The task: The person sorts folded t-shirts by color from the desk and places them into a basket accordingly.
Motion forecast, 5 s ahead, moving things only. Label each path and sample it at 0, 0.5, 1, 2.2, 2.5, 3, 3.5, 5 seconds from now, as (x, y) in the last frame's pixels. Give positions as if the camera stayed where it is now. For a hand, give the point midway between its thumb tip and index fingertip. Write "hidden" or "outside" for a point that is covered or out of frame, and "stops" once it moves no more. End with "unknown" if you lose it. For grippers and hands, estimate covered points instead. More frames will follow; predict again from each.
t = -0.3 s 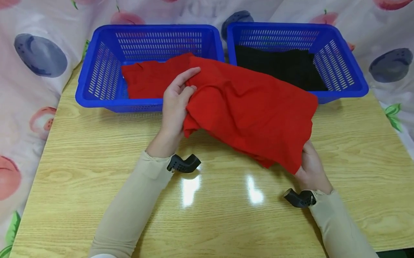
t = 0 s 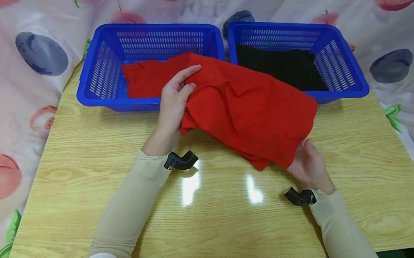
folded red t-shirt: (249, 112) (242, 114) (235, 98) (187, 63) (170, 55) (167, 49) (158, 52) (154, 65)
left hand: (198, 75) (200, 80) (185, 71) (122, 40) (108, 38) (111, 25) (102, 29) (110, 43)
right hand: (295, 136) (286, 140) (289, 104) (250, 47) (238, 36) (226, 43) (217, 43) (199, 52)

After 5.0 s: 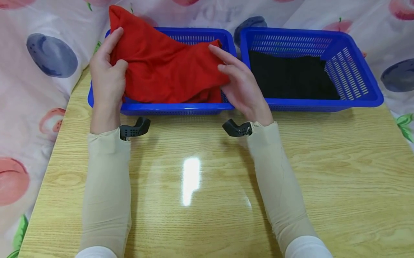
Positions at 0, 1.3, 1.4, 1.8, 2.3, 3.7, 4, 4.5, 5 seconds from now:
left hand: (124, 47) (124, 47) (125, 47) (127, 49) (130, 50) (137, 78) (140, 81) (140, 73) (141, 72)
right hand: (215, 57) (212, 61) (211, 62) (210, 63) (210, 61) (197, 83) (197, 86) (200, 76) (199, 81)

